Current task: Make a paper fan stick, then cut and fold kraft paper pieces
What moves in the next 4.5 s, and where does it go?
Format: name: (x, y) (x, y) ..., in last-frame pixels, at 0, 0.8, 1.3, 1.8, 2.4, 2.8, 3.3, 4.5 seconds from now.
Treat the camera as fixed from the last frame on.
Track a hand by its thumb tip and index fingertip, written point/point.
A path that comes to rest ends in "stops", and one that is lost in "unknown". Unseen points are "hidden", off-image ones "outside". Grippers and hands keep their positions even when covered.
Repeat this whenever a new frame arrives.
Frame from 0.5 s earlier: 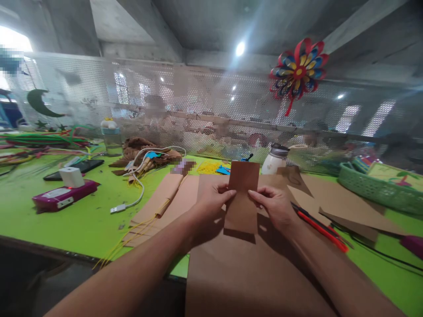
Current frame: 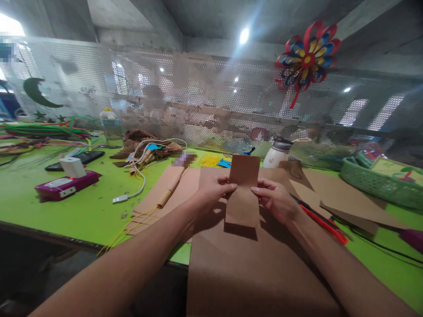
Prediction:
small kraft paper piece: (243, 191) (244, 194) (245, 188) (246, 191) (245, 191) (244, 191) (249, 196) (251, 202)
left hand: (241, 188)/(243, 184) (234, 188)/(242, 182) (234, 171)/(247, 180) (246, 189)/(249, 184) (247, 191)/(248, 182) (246, 190)/(246, 180) (248, 200)/(251, 189) (252, 205)/(253, 193)
right hand: (252, 190)/(249, 183) (258, 190)/(254, 187) (261, 182)/(257, 179) (262, 183)/(254, 181) (261, 184)/(254, 181) (260, 187)/(255, 178) (253, 186)/(254, 191) (253, 185)/(252, 188)

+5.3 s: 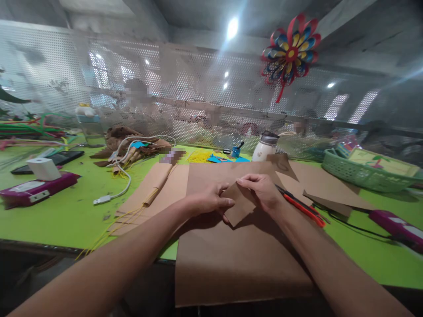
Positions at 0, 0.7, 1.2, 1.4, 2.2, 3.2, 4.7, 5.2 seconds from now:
small kraft paper piece: (238, 203) (230, 193) (228, 193) (228, 193) (225, 187) (225, 182) hidden (229, 195)
large kraft paper sheet: (238, 242) (238, 242) (238, 242) (238, 242) (238, 242) (238, 242) (266, 246) (306, 220)
orange utility knife: (303, 208) (303, 208) (303, 208) (303, 208) (303, 208) (303, 208) (320, 200) (350, 184)
left hand: (238, 205)/(240, 195) (230, 195)/(233, 185) (227, 195)/(232, 183) (227, 195)/(233, 185) (223, 186)/(219, 184) (220, 177)/(225, 175) unknown
right hand: (238, 180)/(240, 185) (238, 183)/(246, 194) (238, 186)/(245, 197) (237, 186)/(247, 197) (238, 184)/(239, 192) (243, 164)/(242, 177) (305, 197)/(301, 187) unknown

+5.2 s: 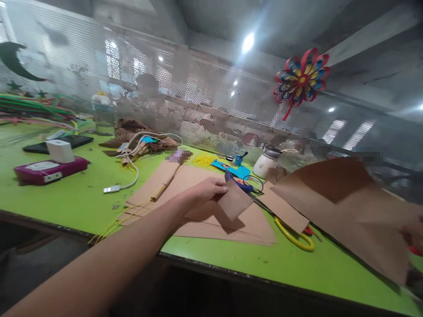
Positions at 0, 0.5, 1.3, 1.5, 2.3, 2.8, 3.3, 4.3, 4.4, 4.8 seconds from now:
small kraft paper piece: (234, 201) (234, 213) (237, 220) (237, 220) (248, 255) (248, 262) (249, 262) (249, 260) (251, 261) (255, 265)
large kraft paper sheet: (301, 234) (338, 216) (345, 216) stops
orange utility knife: (344, 206) (370, 196) (305, 237) (298, 238) (297, 294) (293, 299) (301, 310) (285, 296) (289, 299) (296, 301)
left hand: (233, 192)/(235, 194) (238, 203)/(239, 207) (238, 207)/(238, 211) (239, 207)/(241, 211) (250, 238)/(249, 241) (254, 248)/(259, 249) (255, 248)/(260, 248) (254, 247)/(263, 248) (256, 246)/(264, 248) (258, 246)/(257, 247)

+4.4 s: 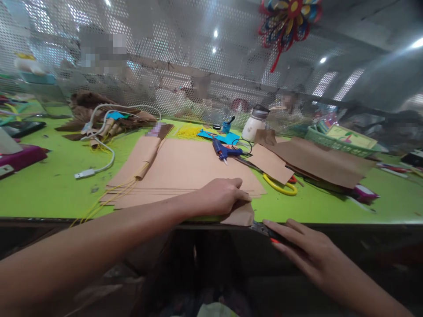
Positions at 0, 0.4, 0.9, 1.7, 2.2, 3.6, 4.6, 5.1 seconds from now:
small kraft paper piece: (239, 214) (243, 216) (244, 216) (243, 217) (246, 214) (247, 216) (232, 181) (222, 157)
orange utility knife: (271, 235) (276, 235) (282, 243) (271, 240) (275, 242) (274, 246) (279, 164) (294, 168)
left hand: (244, 202)/(251, 202) (245, 201)/(244, 203) (247, 203)/(243, 203) (246, 201)/(245, 203) (244, 201)/(248, 204) (246, 202)/(249, 206) (232, 169)/(234, 160) (220, 147)/(218, 143)
right hand: (283, 245)/(266, 224) (289, 245)/(272, 224) (297, 256)/(279, 231) (285, 250)/(267, 227) (287, 253)/(270, 229) (289, 260)/(271, 235) (281, 157)/(281, 151) (228, 154)/(236, 161)

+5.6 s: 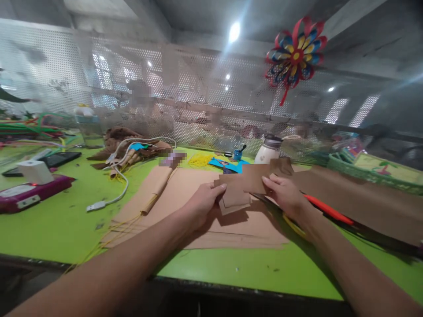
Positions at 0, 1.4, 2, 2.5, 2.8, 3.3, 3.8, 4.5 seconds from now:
small kraft paper piece: (231, 191) (254, 172) (245, 199) (243, 196) (246, 200) (247, 203) (252, 206) (248, 206)
left hand: (229, 188)/(233, 188) (249, 170)/(244, 169) (247, 194)/(247, 191) (241, 175)/(248, 186) (244, 190)/(247, 185) (243, 193)/(248, 186) (244, 193)/(249, 185) (240, 183)/(247, 188)

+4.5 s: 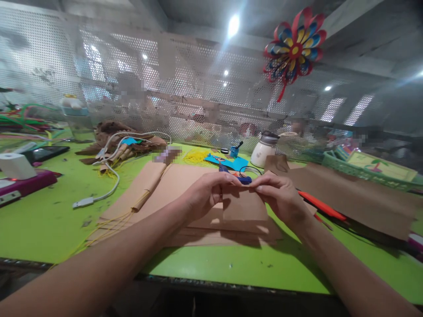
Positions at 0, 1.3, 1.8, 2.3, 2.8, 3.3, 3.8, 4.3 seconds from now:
small kraft paper piece: (243, 202) (242, 207) (239, 211) (241, 212) (246, 209) (246, 209) (241, 214) (241, 216)
left hand: (236, 179)/(243, 184) (243, 193)/(239, 203) (243, 195)/(237, 202) (243, 195)/(236, 201) (241, 196)/(235, 202) (242, 196)/(235, 203) stops
right hand: (256, 189)/(254, 185) (248, 190)/(249, 196) (245, 193)/(247, 200) (246, 192)/(246, 198) (247, 190)/(250, 196) (248, 191)/(249, 193) (244, 193)/(245, 198) (245, 192)/(247, 197)

